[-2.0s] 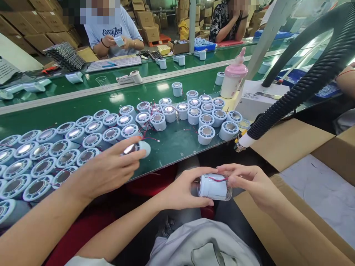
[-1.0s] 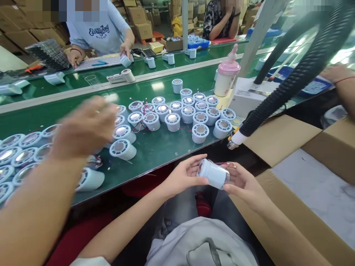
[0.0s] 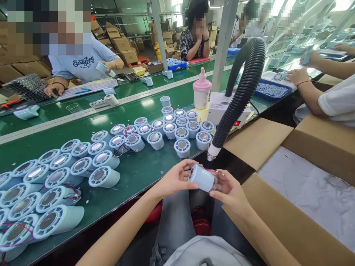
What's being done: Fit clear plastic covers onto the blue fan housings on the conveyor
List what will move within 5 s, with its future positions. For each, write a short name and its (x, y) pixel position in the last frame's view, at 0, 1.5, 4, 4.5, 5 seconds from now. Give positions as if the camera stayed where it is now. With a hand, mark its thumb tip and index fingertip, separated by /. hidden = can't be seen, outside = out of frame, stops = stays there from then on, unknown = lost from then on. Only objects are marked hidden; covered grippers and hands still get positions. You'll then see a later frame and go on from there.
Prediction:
blue fan housing: (202, 178) (206, 214) (181, 99) stops
clear plastic cover: (211, 182) (220, 216) (181, 101) stops
blue fan housing: (104, 177) (104, 177) hidden (169, 200) (182, 200)
left hand: (200, 189)/(200, 165) (196, 256)/(205, 202) unknown
right hand: (211, 193)/(212, 174) (211, 191)/(207, 226) unknown

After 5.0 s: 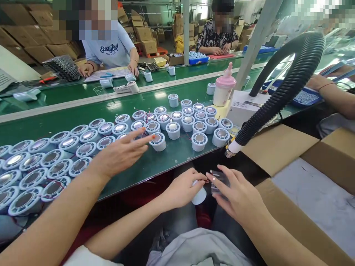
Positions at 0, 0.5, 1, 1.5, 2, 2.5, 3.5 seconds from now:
blue fan housing: (193, 189) (203, 191) (208, 194) (212, 190) (224, 163) (213, 192) (215, 202)
clear plastic cover: (220, 183) (222, 193) (222, 198) (225, 192) (232, 167) (224, 197) (228, 206)
right hand: (219, 191)/(206, 176) (217, 202)/(216, 196) (219, 185)/(227, 197) (222, 205)/(219, 188) (229, 175)/(233, 163) (224, 207)/(223, 188) (229, 194)/(223, 192)

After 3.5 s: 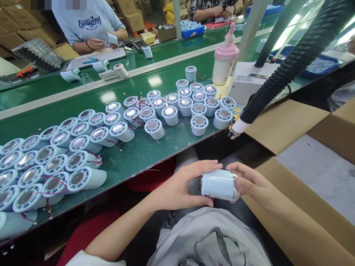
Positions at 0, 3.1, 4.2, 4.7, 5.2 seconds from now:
blue fan housing: (217, 185) (205, 52) hidden hidden hidden
clear plastic cover: (230, 187) (205, 56) hidden hidden hidden
blue fan housing: (155, 129) (157, 135) (202, 176) (209, 175) (214, 182)
left hand: (217, 211)/(225, 167) (162, 136)/(156, 128) (212, 187)/(210, 167) (213, 192)/(213, 163) (215, 207)/(218, 164)
right hand: (232, 177)/(225, 174) (331, 140)/(319, 144) (215, 188)/(219, 188) (222, 185)/(219, 175) (229, 194)/(221, 172)

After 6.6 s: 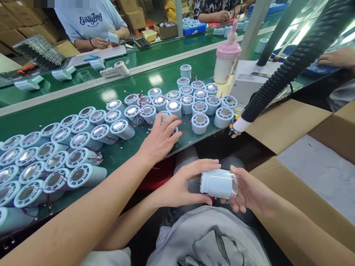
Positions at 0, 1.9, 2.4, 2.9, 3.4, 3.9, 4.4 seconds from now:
blue fan housing: (216, 184) (206, 56) stops
clear plastic cover: (229, 185) (206, 59) stops
blue fan housing: (166, 121) (166, 121) (175, 125) (203, 185) (217, 174) (216, 176) (219, 186)
clear plastic cover: hidden hidden hidden (224, 163) (230, 176) (228, 177) (231, 185)

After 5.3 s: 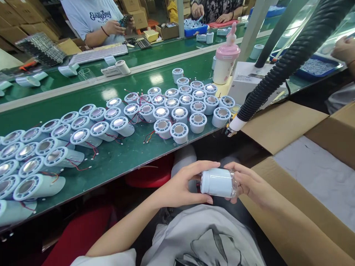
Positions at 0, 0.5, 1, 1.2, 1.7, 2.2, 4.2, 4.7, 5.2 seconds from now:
white packing paper sheet: (318, 175) (318, 175) (318, 175) (318, 175) (318, 175) (318, 175) outside outside hidden
left hand: (217, 207)/(222, 166) (213, 210)/(222, 168) (217, 201)/(218, 167) (217, 200)/(217, 166) (213, 209)/(217, 165) (213, 184)/(219, 170) unknown
right hand: (231, 171)/(223, 174) (225, 166)/(220, 192) (240, 176)/(218, 178) (228, 199)/(227, 180) (225, 201)/(216, 173) (228, 200)/(220, 170) outside unknown

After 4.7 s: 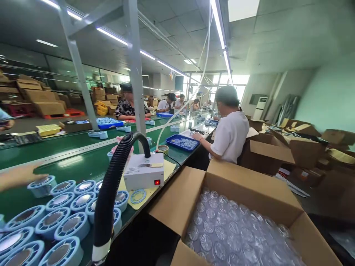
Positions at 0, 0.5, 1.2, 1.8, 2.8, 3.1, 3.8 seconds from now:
thin clear plastic film: (236, 233) (236, 233) (240, 243) (257, 248) (251, 245) (254, 240) (252, 250)

